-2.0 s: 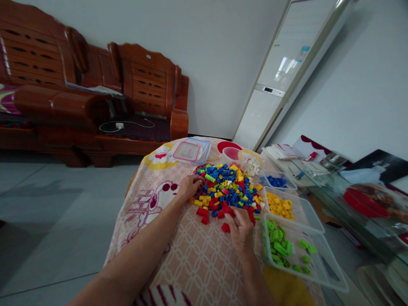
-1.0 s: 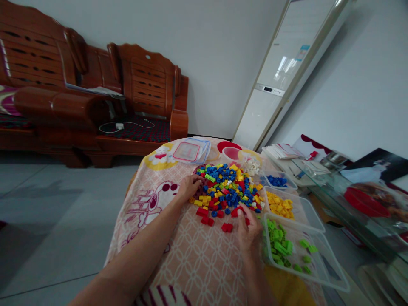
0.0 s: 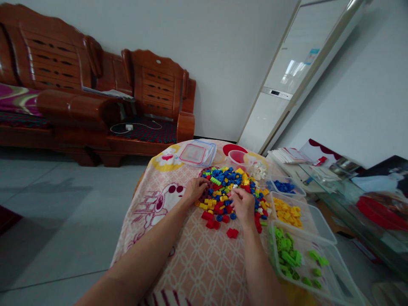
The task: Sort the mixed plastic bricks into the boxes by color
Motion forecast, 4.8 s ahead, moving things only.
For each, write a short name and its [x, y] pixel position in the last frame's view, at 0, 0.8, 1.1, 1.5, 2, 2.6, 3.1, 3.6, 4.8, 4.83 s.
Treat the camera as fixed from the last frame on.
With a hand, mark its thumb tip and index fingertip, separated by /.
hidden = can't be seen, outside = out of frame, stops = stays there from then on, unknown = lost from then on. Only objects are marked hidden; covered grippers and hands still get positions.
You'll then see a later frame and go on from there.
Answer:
red rectangular brick: [208, 216] [208, 216] [208, 216] [208, 216] [208, 216] [213, 210] [226, 202] hidden hidden hidden
red block: hidden hidden hidden hidden hidden hidden hidden [212, 211] [242, 173] [241, 160]
right hand: [233, 192]/[230, 191] [231, 202]/[227, 205] [235, 181]/[234, 183] [241, 180]/[238, 178] [210, 212]/[208, 214] [209, 209]/[210, 209] [234, 196]/[230, 201] [216, 206]/[217, 203] [244, 173]/[244, 170] [242, 176]/[242, 174]

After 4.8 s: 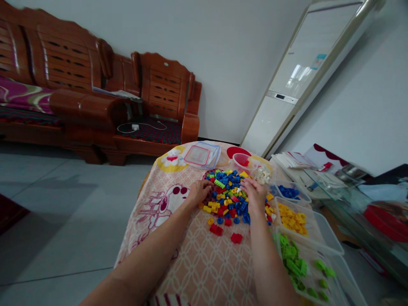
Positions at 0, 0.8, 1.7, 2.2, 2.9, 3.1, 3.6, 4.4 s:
wide red brick: [216, 229] [217, 230] [236, 213] [248, 172] hidden hidden hidden hidden
small red brick: [228, 222] [228, 222] [228, 222] [228, 222] [228, 222] [221, 228] [246, 216] hidden
right hand: [246, 180]/[246, 178] [213, 233]/[212, 224] [234, 215]/[235, 209] [249, 176]/[253, 171] [226, 215]/[224, 217] [217, 229]/[217, 225] [240, 215]/[241, 210] [251, 178]/[249, 173]

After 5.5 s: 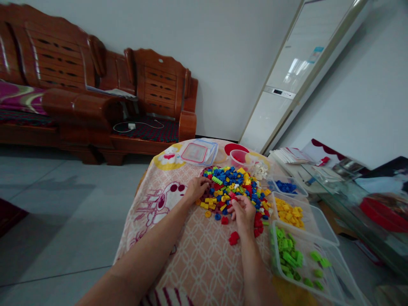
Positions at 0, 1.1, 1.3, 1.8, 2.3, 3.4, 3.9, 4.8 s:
little red piece: hidden hidden [230, 207] [229, 209] [229, 208] [239, 177] hidden hidden
right hand: [234, 199]/[235, 198] [239, 203]/[236, 202] [228, 209]/[229, 203] [228, 209]/[229, 211] [228, 210]/[228, 209] [241, 176]/[241, 173] [234, 196]/[231, 197] [233, 199]/[234, 197]

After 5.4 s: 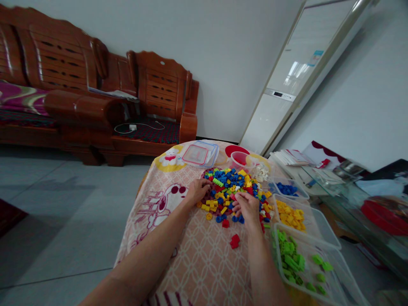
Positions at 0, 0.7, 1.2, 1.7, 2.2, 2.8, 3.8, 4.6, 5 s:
right hand: [235, 194]/[235, 194] [236, 198]/[233, 199] [224, 212]/[225, 217] [231, 216]/[227, 214] [250, 166]/[253, 161] [233, 206]/[230, 206] [225, 209]/[221, 207] [222, 206]/[220, 206] [227, 208]/[225, 208]

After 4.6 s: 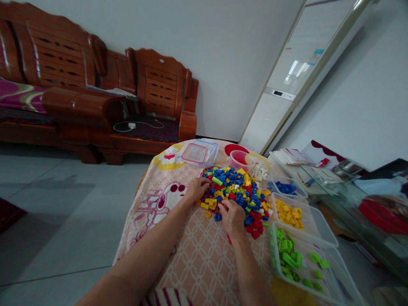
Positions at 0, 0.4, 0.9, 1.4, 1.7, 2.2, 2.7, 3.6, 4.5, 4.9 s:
red stepped brick: [229, 239] [229, 239] [229, 239] [229, 239] [229, 239] [229, 239] [229, 239] [229, 239] [230, 239] [233, 230]
right hand: [221, 205]/[220, 204] [226, 206]/[224, 206] [230, 206]/[229, 207] [234, 202]/[232, 203] [251, 166]/[254, 161] [234, 203]/[230, 203] [226, 207]/[225, 208] [250, 165]/[251, 161] [229, 240]/[224, 236] [231, 232]/[229, 229]

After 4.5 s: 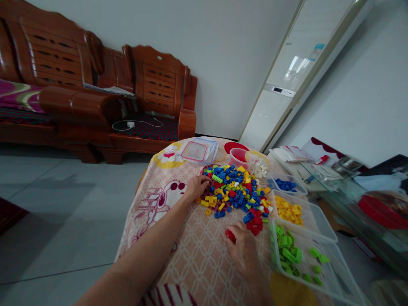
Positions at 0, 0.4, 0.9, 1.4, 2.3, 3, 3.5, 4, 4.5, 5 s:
red stepped brick: [230, 235] [233, 226] [242, 179] hidden hidden hidden hidden hidden hidden hidden
right hand: [229, 237]/[224, 233] [231, 229]/[229, 226] [239, 178]/[239, 176] [251, 199]/[249, 195] [246, 219]/[242, 210] [246, 220]/[243, 211] [254, 215]/[252, 206] [253, 213]/[250, 208] [256, 173]/[258, 166] [249, 213]/[247, 208]

